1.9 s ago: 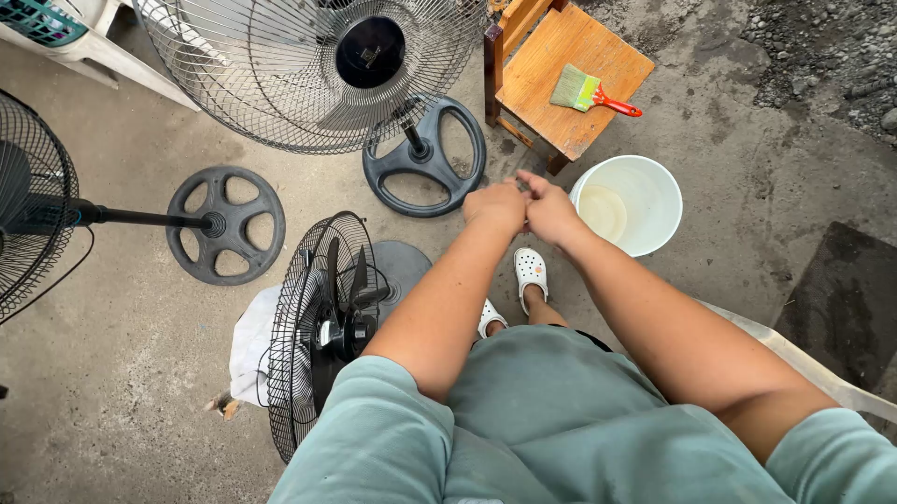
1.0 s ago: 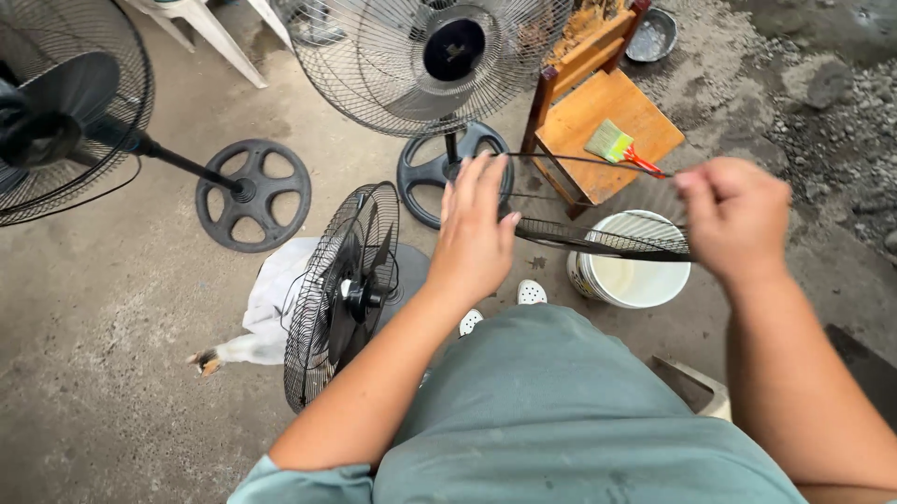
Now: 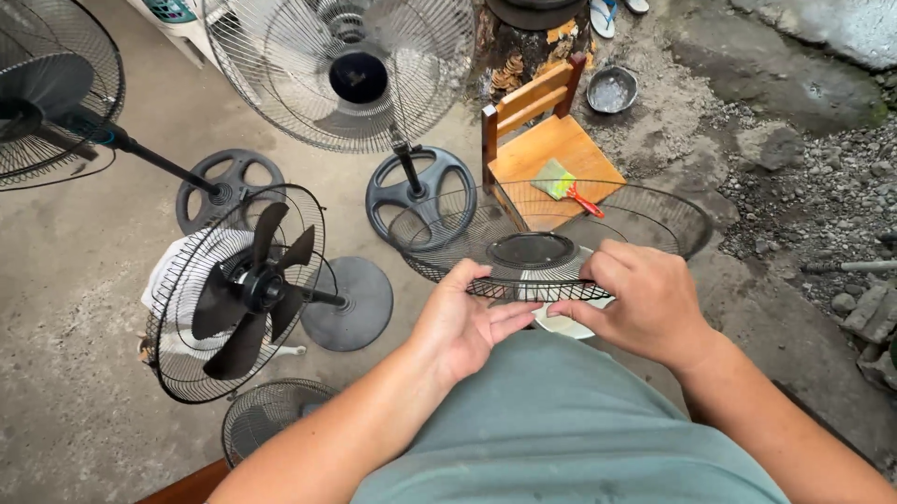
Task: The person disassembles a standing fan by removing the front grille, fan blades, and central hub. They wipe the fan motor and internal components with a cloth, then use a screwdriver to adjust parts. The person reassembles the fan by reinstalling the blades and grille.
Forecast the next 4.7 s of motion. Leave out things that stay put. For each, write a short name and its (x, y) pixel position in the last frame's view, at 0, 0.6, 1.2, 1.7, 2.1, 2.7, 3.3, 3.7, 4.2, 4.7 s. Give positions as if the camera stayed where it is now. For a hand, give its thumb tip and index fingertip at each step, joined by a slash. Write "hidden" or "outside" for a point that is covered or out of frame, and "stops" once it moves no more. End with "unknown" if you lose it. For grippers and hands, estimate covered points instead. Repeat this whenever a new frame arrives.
round black wire fan grille: (540, 248) (502, 252) (513, 214) (533, 244) (525, 233) (560, 195) stops
paintbrush with red handle: (566, 189) (566, 189) (566, 189) (566, 189) (585, 183) (579, 202) (559, 200) stops
large silver-grille pedestal fan: (350, 59) (350, 59) (350, 59) (350, 59) (350, 59) (350, 59) (350, 59) (377, 91) (380, 116) (388, 125)
left hand: (488, 266)/(523, 278) (483, 279)/(495, 278) (492, 286)/(498, 286) (495, 300)/(494, 299) (486, 280)/(478, 273) (525, 253)/(516, 248) (535, 139)/(536, 112) (391, 54)/outside (377, 101)/(312, 23) (387, 132)/(326, 51)
right hand: (554, 312)/(594, 284) (533, 311)/(541, 286) (587, 181)/(594, 176) (598, 198)/(600, 193) (602, 193)/(607, 192) (579, 222)/(590, 218) (574, 213)/(579, 203) (484, 161)/(486, 144) (368, 131)/(346, 9) (373, 152)/(369, 54)

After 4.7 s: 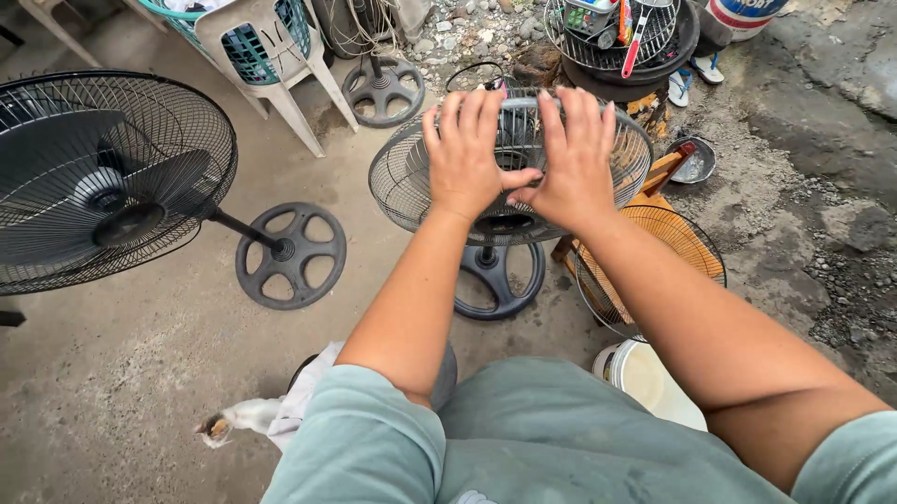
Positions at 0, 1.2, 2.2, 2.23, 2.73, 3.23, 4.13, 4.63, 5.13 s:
black pedestal fan with solid round base: (308, 399) (308, 399) (308, 399) (308, 399) (308, 399) (332, 325) (304, 327) (313, 304) (351, 307)
large silver-grille pedestal fan: (510, 168) (517, 169) (512, 119) (515, 115) (512, 103) (490, 100) (417, 91) stops
left hand: (535, 178)/(495, 92) (538, 186)/(506, 103) (520, 131)/(511, 46) (521, 130)/(512, 43) (499, 129)/(479, 70) (395, 280)/(353, 270) (390, 296)/(359, 265) (393, 304)/(363, 269) (383, 250)/(367, 251)
right hand: (511, 198)/(545, 97) (509, 184)/(537, 113) (525, 131)/(534, 56) (526, 131)/(536, 53) (517, 123)/(537, 24) unknown

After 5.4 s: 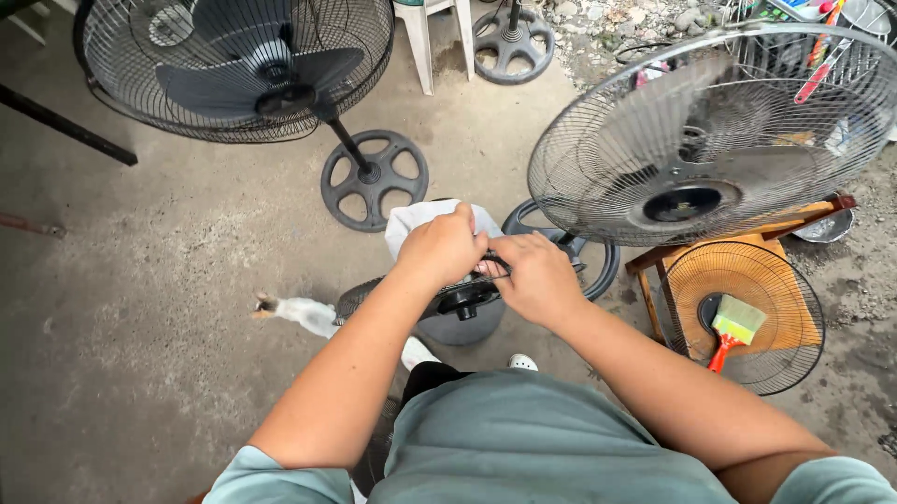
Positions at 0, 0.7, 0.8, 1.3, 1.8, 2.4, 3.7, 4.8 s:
black pedestal fan with solid round base: (460, 297) (399, 276) (410, 280) (423, 291) (435, 304) (430, 237) (471, 348) (467, 369)
left hand: (483, 236)/(465, 225) (470, 240)/(459, 234) (468, 240)/(458, 236) (473, 248)/(461, 238) (455, 262)/(439, 259) (445, 229)/(436, 243) (471, 260)/(466, 277) (453, 373)/(441, 356)
right hand: (487, 271)/(490, 247) (461, 271)/(474, 256) (458, 271)/(472, 253) (461, 280)/(473, 262) (448, 293)/(461, 272) (451, 255)/(455, 233) (489, 282)/(490, 270) (487, 316)/(487, 323)

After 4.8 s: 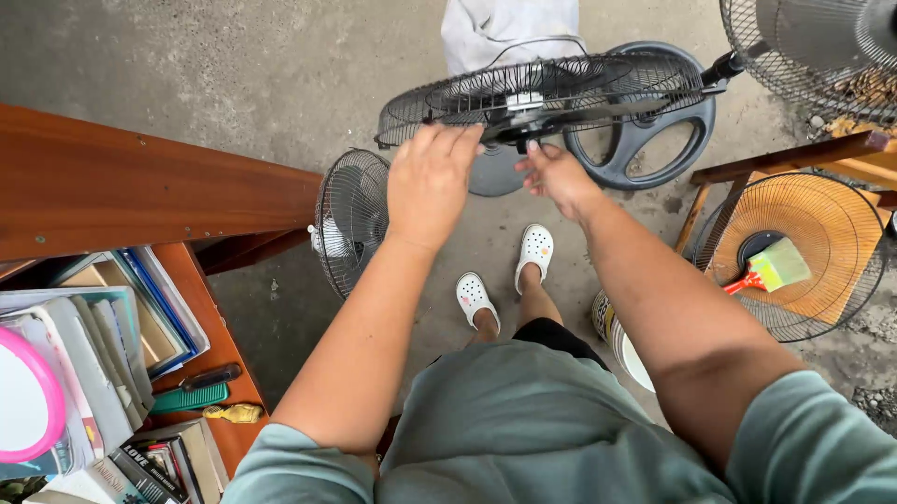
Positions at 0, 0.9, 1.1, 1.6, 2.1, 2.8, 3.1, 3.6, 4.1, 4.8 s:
black pedestal fan with solid round base: (526, 112) (542, 108) (548, 103) (545, 112) (547, 101) (536, 111) (537, 118) (532, 131) (535, 122) (534, 117)
left hand: (481, 153)/(476, 124) (477, 145)/(485, 126) (474, 155)/(482, 138) (466, 153)/(476, 134) (466, 153)/(469, 140) (478, 156)/(478, 151) (474, 177)/(474, 173) (480, 168)/(478, 162) (491, 163)/(488, 157) (488, 161)/(486, 154)
right hand: (532, 143)/(524, 156) (533, 141)/(535, 152) (539, 143)/(551, 147) (535, 148)/(548, 163) (562, 132)/(533, 141) (573, 132)/(536, 151) (567, 133)/(544, 148) (558, 151)/(536, 158) (534, 149)/(542, 161) (538, 153)/(544, 163)

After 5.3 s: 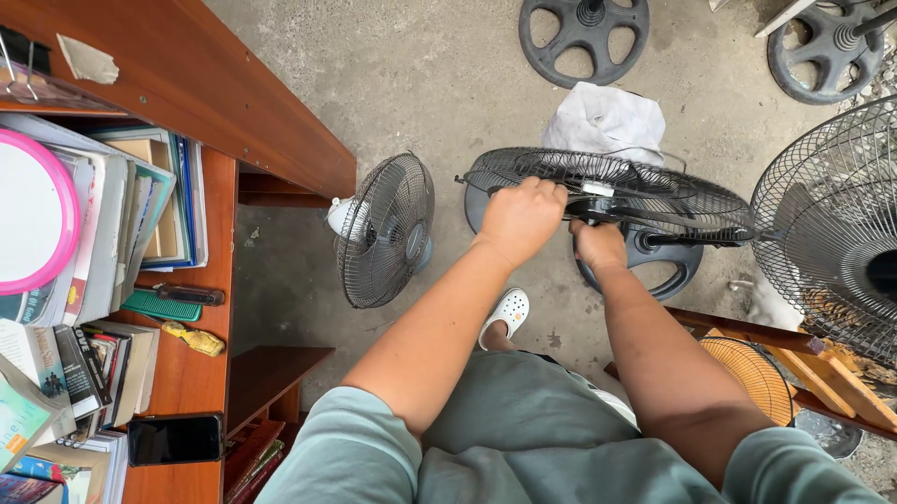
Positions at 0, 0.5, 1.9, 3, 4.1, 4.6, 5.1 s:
black pedestal fan with solid round base: (598, 196) (601, 192) (598, 192) (602, 187) (596, 191) (576, 196) (584, 192)
left hand: (550, 208)/(552, 202) (535, 205)/(544, 192) (510, 199)/(520, 185) (542, 195)/(553, 179) (518, 215)/(506, 193) (571, 208)/(555, 212) (576, 200)/(573, 205)

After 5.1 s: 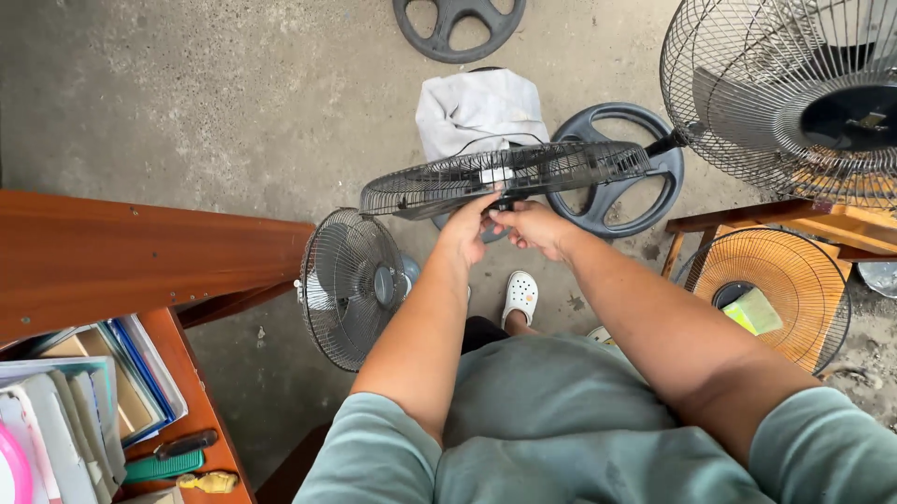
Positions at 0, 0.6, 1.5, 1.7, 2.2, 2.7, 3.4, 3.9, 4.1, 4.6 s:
black pedestal fan with solid round base: (498, 181) (500, 180) (507, 149) (506, 146) (495, 154) (495, 154) (494, 153) (493, 133) (493, 119) (493, 94)
left hand: (494, 191)/(497, 194) (498, 190)/(500, 191) (503, 145)/(508, 161) (510, 144)/(481, 176) (492, 156)/(483, 171) (483, 156)/(483, 163) (483, 155)/(478, 163) (485, 128)/(481, 143) (484, 111)/(479, 130) (482, 80)/(477, 97)
right hand: (495, 213)/(496, 219) (490, 214)/(501, 230) (489, 188)/(506, 192) (490, 189)/(501, 209) (503, 185)/(493, 205) (494, 187)/(494, 207) (496, 175)/(505, 202) (484, 177)/(504, 180) (482, 156)/(507, 170) (479, 126)/(505, 146)

